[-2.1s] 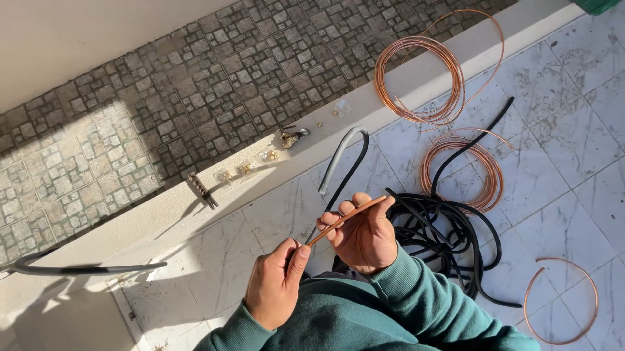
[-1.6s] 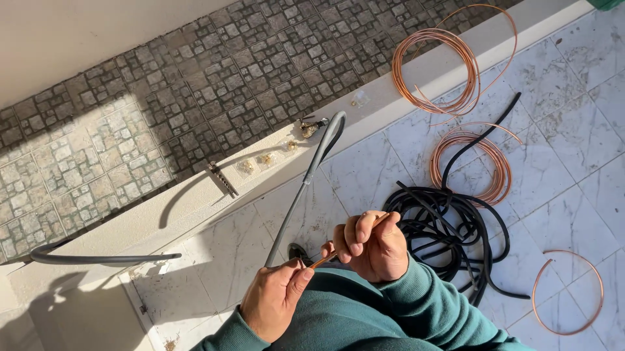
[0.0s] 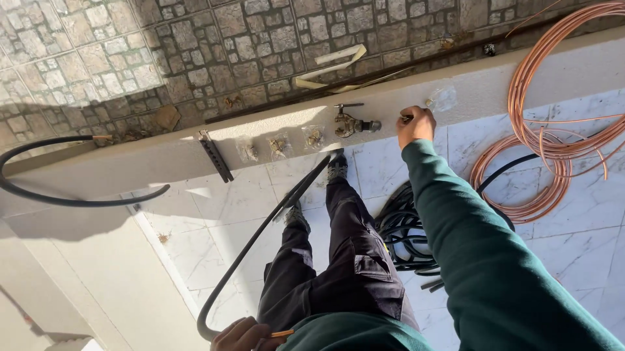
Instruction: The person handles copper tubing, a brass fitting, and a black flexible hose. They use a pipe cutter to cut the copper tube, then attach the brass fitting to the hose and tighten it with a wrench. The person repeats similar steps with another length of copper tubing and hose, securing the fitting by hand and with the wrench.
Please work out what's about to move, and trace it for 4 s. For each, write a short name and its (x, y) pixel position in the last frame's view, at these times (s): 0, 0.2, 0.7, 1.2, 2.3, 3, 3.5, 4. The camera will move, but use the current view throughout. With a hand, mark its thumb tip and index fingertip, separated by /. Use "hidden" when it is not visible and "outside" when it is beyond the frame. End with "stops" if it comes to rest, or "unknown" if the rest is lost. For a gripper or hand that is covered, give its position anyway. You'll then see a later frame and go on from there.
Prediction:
copper tube in black insulation hose: hidden (265, 227) (250, 297) (248, 327) (207, 231) (201, 222) (268, 171) (269, 178)
small brass flare nut: (404, 119) (381, 169) outside outside hidden hidden hidden hidden
right hand: (402, 119)/(405, 113) (380, 177)/(379, 167) outside outside (235, 162)/(250, 154) (262, 230)/(273, 222) (357, 257)/(367, 253) (351, 254)/(361, 245)

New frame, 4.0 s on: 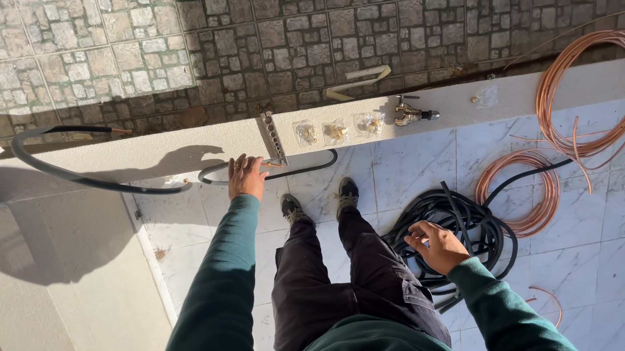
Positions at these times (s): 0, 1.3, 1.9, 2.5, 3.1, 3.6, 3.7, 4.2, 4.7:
copper tube in black insulation hose: (303, 171) (261, 150) (274, 231) (469, 271) (488, 248) (487, 233) (484, 231) (473, 235) (473, 232)
metal flaring bar with holes: (274, 137) (269, 114) (337, 234) outside outside outside outside outside outside
left hand: (266, 171)/(260, 155) (269, 172)/(261, 168) (303, 294)/(285, 277) outside outside outside/(322, 347) outside/(322, 346) outside outside
right hand: (406, 238)/(411, 230) (269, 136)/(287, 124) (346, 251)/(332, 245) outside outside outside outside outside outside

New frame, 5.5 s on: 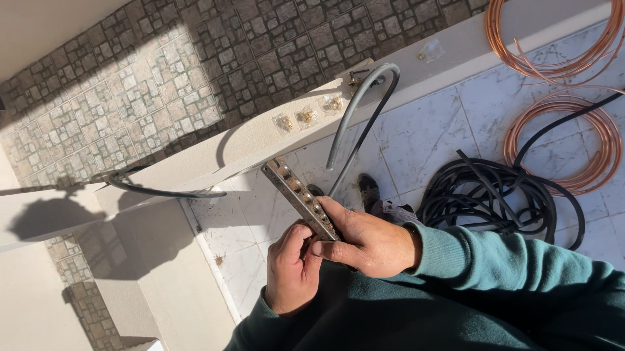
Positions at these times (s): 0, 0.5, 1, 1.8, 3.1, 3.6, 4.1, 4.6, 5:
copper tube in black insulation hose: (371, 122) (379, 119) (385, 116) (365, 126) (286, 132) (289, 163) (280, 163) (267, 173) (285, 186)
metal flaring bar with holes: (301, 200) (314, 219) (309, 216) (272, 229) (275, 189) (279, 223) (279, 231) (293, 243) (309, 260)
flaring yoke with screw handle: (361, 80) (361, 80) (361, 80) (361, 80) (351, 177) (331, 255) (328, 261) (343, 266) (356, 273)
left hand: (321, 239)/(318, 228) (284, 154)/(304, 185) (279, 153)/(291, 184) (211, 181)/(259, 200) (230, 162)/(272, 175) (230, 190)/(273, 200) (249, 203)/(280, 210) (305, 236)/(307, 241) (339, 290)/(313, 242)
right hand: (319, 251)/(309, 223) (322, 262)/(318, 241) (324, 258)/(330, 243) (337, 200)/(340, 188) (376, 168)/(382, 180) (350, 246)/(356, 259) (354, 244)/(349, 252) (378, 251)/(365, 254) (385, 262)/(376, 255)

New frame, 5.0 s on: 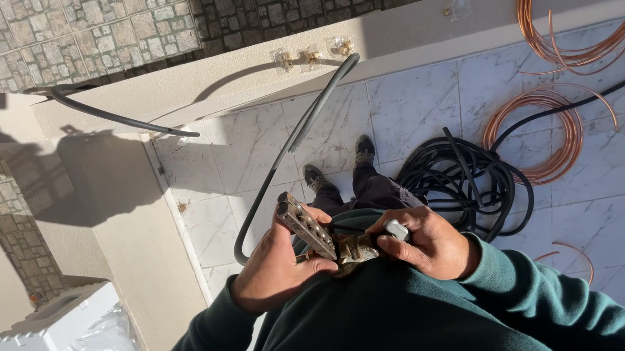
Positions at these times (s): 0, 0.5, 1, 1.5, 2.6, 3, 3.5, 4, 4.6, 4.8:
copper tube in black insulation hose: (288, 144) (267, 134) (256, 121) (268, 110) (271, 110) (280, 107) (284, 108) (281, 111) (283, 109) (288, 111)
metal flaring bar with holes: (307, 229) (330, 254) (341, 270) (341, 268) (338, 280) (332, 280) (335, 283) (329, 283) stops
flaring yoke with screw handle: (359, 249) (370, 260) (376, 257) (379, 248) (380, 251) (380, 248) (384, 253) stops
left hand: (337, 264)/(311, 210) (355, 287)/(337, 233) (314, 252)/(352, 236) (342, 277)/(332, 236) (353, 283)/(346, 254) (347, 276)/(338, 256) (350, 284)/(341, 257) (348, 277)/(343, 252) (340, 276)/(341, 251) (344, 283)/(344, 250)
right hand: (385, 239)/(374, 230) (403, 252)/(393, 235) (406, 265)/(391, 245) (408, 268)/(392, 243) (424, 253)/(415, 222) (431, 256)/(422, 235) (426, 256)/(422, 236) (424, 256)/(413, 219) (431, 230)/(415, 208) (391, 212)/(376, 194)

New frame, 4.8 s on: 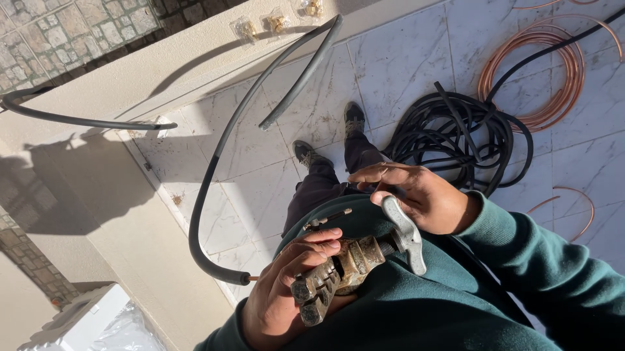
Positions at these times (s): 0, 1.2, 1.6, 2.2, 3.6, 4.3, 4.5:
copper tube in black insulation hose: (241, 104) (227, 114) (225, 114) (231, 117) (232, 119) (236, 149) (241, 170)
metal flaring bar with holes: (316, 291) (312, 289) (317, 291) (306, 292) (303, 283) (288, 279) (231, 268)
flaring yoke with screw handle: (363, 257) (358, 257) (360, 258) (354, 264) (353, 260) (341, 269) (308, 272)
left hand: (332, 283)/(327, 249) (335, 299)/(314, 252) (332, 287)/(316, 249) (326, 282)/(307, 255) (322, 286)/(306, 257) (320, 303)/(296, 258) (277, 267)/(261, 253)
right hand: (378, 194)/(359, 178) (302, 225)/(307, 233) (281, 221)/(285, 247) (325, 180)/(308, 232) (287, 223)/(284, 237) (289, 246)/(284, 244) (250, 240)/(253, 247)

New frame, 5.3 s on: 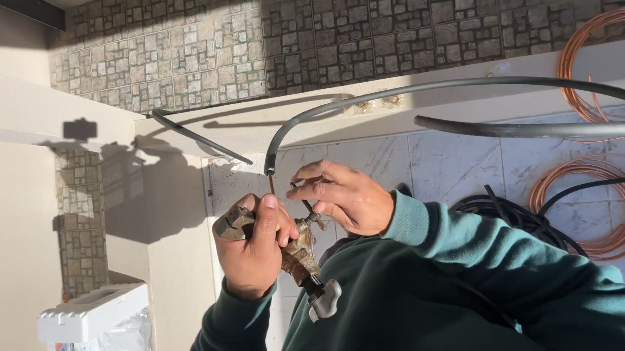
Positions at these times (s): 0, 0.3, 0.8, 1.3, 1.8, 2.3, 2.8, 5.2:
copper tube in black insulation hose: (459, 82) (481, 127) (472, 160) (479, 149) (446, 128) (405, 144) (394, 139) hidden
metal flaring bar with holes: (239, 220) (254, 210) (347, 181) (427, 180) (439, 187) (417, 184) (411, 182) hidden
flaring yoke with screw handle: (303, 263) (305, 273) (358, 244) (449, 241) (458, 235) (434, 235) (441, 229) hidden
left hand: (272, 194)/(274, 223) (295, 194)/(290, 221) (378, 178)/(355, 196) (457, 182)/(436, 199) (469, 182)/(445, 199) (437, 172)/(422, 190) (437, 175)/(419, 192) unknown
right hand: (307, 193)/(294, 183) (336, 253)/(323, 205) (379, 198)/(379, 225) (484, 266)/(524, 246) (493, 223)/(485, 221) (459, 224)/(462, 227) (466, 281)/(476, 226) unknown

